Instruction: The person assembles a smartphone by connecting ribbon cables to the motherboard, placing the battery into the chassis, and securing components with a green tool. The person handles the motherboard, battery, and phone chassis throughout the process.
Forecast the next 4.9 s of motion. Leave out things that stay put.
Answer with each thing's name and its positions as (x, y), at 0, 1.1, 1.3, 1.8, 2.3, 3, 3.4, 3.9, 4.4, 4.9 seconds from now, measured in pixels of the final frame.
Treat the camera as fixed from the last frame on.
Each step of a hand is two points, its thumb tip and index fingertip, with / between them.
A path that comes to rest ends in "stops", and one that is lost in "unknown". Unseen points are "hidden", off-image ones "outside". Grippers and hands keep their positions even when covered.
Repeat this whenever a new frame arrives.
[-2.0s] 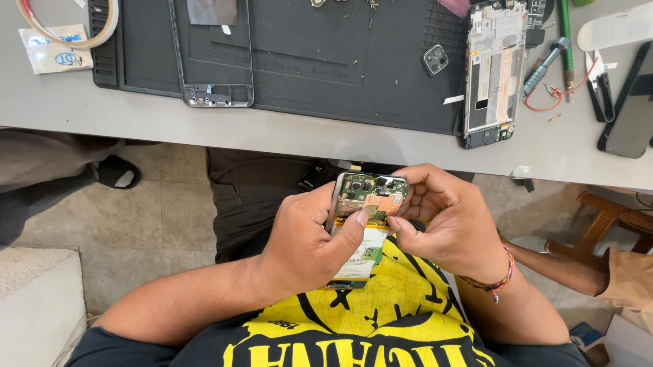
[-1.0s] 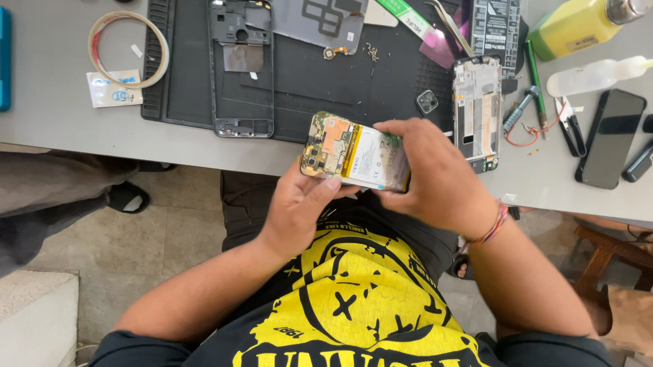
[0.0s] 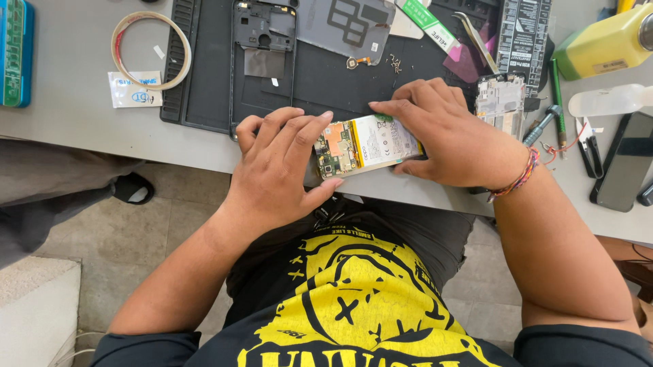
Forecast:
phone motherboard with attached battery: (363, 144) (338, 145) (340, 146) (356, 143) (354, 148) (362, 148) (367, 151) (370, 151) (374, 148) (379, 136)
left hand: (338, 176)/(326, 118) (342, 160)/(331, 109) (340, 167)/(333, 107) (341, 174)/(340, 98) (333, 183)/(346, 100) (308, 135)/(355, 118) (349, 128)/(359, 131) (364, 142)/(360, 138) (353, 137)/(353, 141) (369, 142)/(365, 140)
right hand: (401, 174)/(374, 106) (351, 167)/(351, 146) (353, 175)/(352, 147) (368, 172)/(364, 134) (369, 164)/(363, 130) (370, 168)/(376, 129) (373, 168)/(379, 131) (375, 172)/(379, 133) (384, 163)/(393, 148) (380, 160)/(384, 150)

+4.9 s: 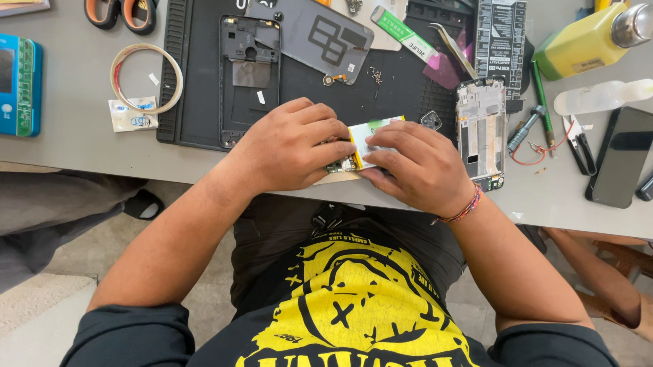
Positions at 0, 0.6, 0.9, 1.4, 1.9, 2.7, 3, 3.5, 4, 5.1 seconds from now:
phone motherboard with attached battery: (359, 146) (376, 141) (382, 136) (393, 142) (432, 139) (476, 112) (475, 113) (471, 120) (467, 120) (469, 106)
left hand: (349, 152)/(345, 150) (361, 139)/(365, 147) (371, 142)/(378, 138) (366, 129)/(411, 121) (415, 128)/(467, 121) (464, 117)/(491, 93) (461, 121)/(484, 101) (458, 125)/(480, 108) (458, 126)/(481, 109) (458, 114)/(486, 83)
right hand: (363, 168)/(366, 158) (380, 147)/(379, 149) (386, 141)/(389, 141) (402, 142)/(412, 135) (429, 147)/(442, 137) (457, 145)/(491, 137) (560, 170)/(578, 165) (602, 172)/(604, 168) (576, 162)/(577, 157) (542, 150)/(550, 140)

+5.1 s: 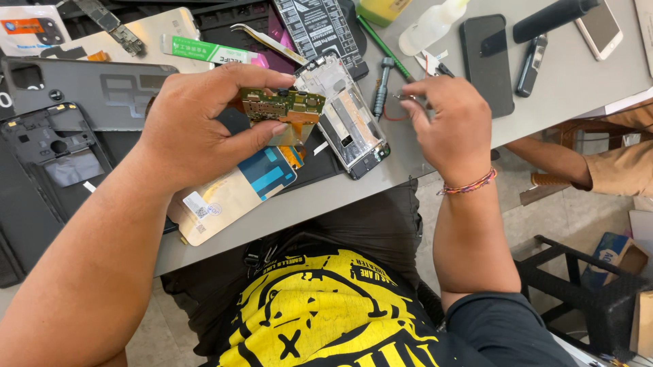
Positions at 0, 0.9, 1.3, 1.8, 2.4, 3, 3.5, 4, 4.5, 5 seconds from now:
phone motherboard with attached battery: (285, 110) (283, 112) (284, 113) (287, 114) (278, 110) (254, 89) (224, 104) (155, 158) (179, 214) (283, 202)
phone display panel with black front and metallic back: (237, 190) (237, 190) (237, 190) (248, 183) (236, 187) (257, 183) (281, 195) (309, 173) (348, 155) (373, 123)
thin red wire: (400, 102) (420, 80) (432, 91) stops
left hand: (280, 122)/(285, 81) (278, 120)/(284, 83) (279, 123)/(286, 88) (281, 123)/(287, 92) (272, 119)/(273, 89) (251, 98)/(235, 70) (221, 109)/(193, 86) (131, 161)/(87, 164) (179, 219)/(144, 222) (276, 230)/(255, 212)
right hand: (406, 101)/(406, 89) (448, 91)/(447, 82) (260, 227)/(268, 221) (182, 260)/(178, 217) (217, 230)/(201, 215) (252, 222)/(241, 210) (285, 239)/(290, 227) (342, 193)/(343, 152) (368, 164)/(365, 159) (411, 123)/(406, 134)

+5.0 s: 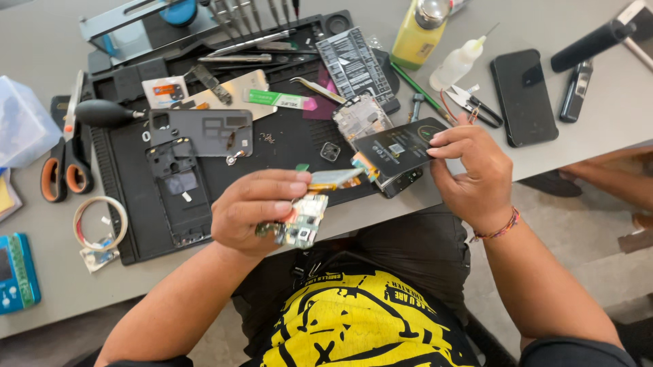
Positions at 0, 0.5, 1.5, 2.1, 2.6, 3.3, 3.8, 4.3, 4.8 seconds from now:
phone motherboard with attached battery: (314, 202) (313, 244) (261, 271) (281, 277) (276, 283) (282, 277) (288, 260) (284, 247) (282, 245)
phone display panel with black front and metallic back: (403, 149) (379, 153) (289, 164) (283, 177) stops
left hand: (307, 221)/(294, 209) (295, 271)/(288, 260) (260, 293)/(252, 291) (269, 303)/(268, 300) (249, 303)/(271, 300) (254, 294)/(273, 283) (277, 263)/(277, 257) (274, 246)/(273, 240) (273, 242)/(271, 241)
right hand: (435, 147)/(430, 157) (411, 146)/(411, 160) (304, 146)/(312, 161) (296, 254)/(291, 245) (285, 245)/(284, 254) (293, 238)/(291, 245) (293, 250)/(297, 237) (301, 232)/(297, 228) (305, 236)/(299, 222)

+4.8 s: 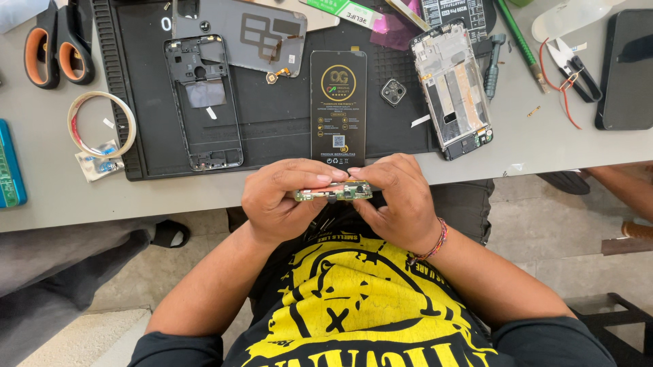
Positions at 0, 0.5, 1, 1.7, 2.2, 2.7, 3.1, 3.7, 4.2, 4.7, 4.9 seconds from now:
phone motherboard with attached battery: (334, 192) (333, 193) (328, 187) (327, 184) (330, 184) (332, 176) (327, 173) (334, 171) stops
green-handled pry tool: (520, 41) (520, 41) (520, 41) (520, 41) (508, 26) (587, 32) (566, 110) (459, 186) (449, 180) (446, 177) (445, 174)
left hand: (335, 187)/(330, 185) (342, 195)/(332, 188) (331, 188)/(319, 180) (330, 186)/(315, 176) (334, 184)/(321, 177) (335, 178)/(321, 167) (330, 176)/(317, 165) stops
right hand: (351, 187)/(353, 169) (420, 181)/(426, 170) (595, 103)/(597, 103) (520, 80)/(537, 60) (527, 66)/(536, 58) (572, 77)/(590, 60) (518, 122)/(535, 114) (384, 184)/(413, 185) (376, 175)/(411, 176) stops

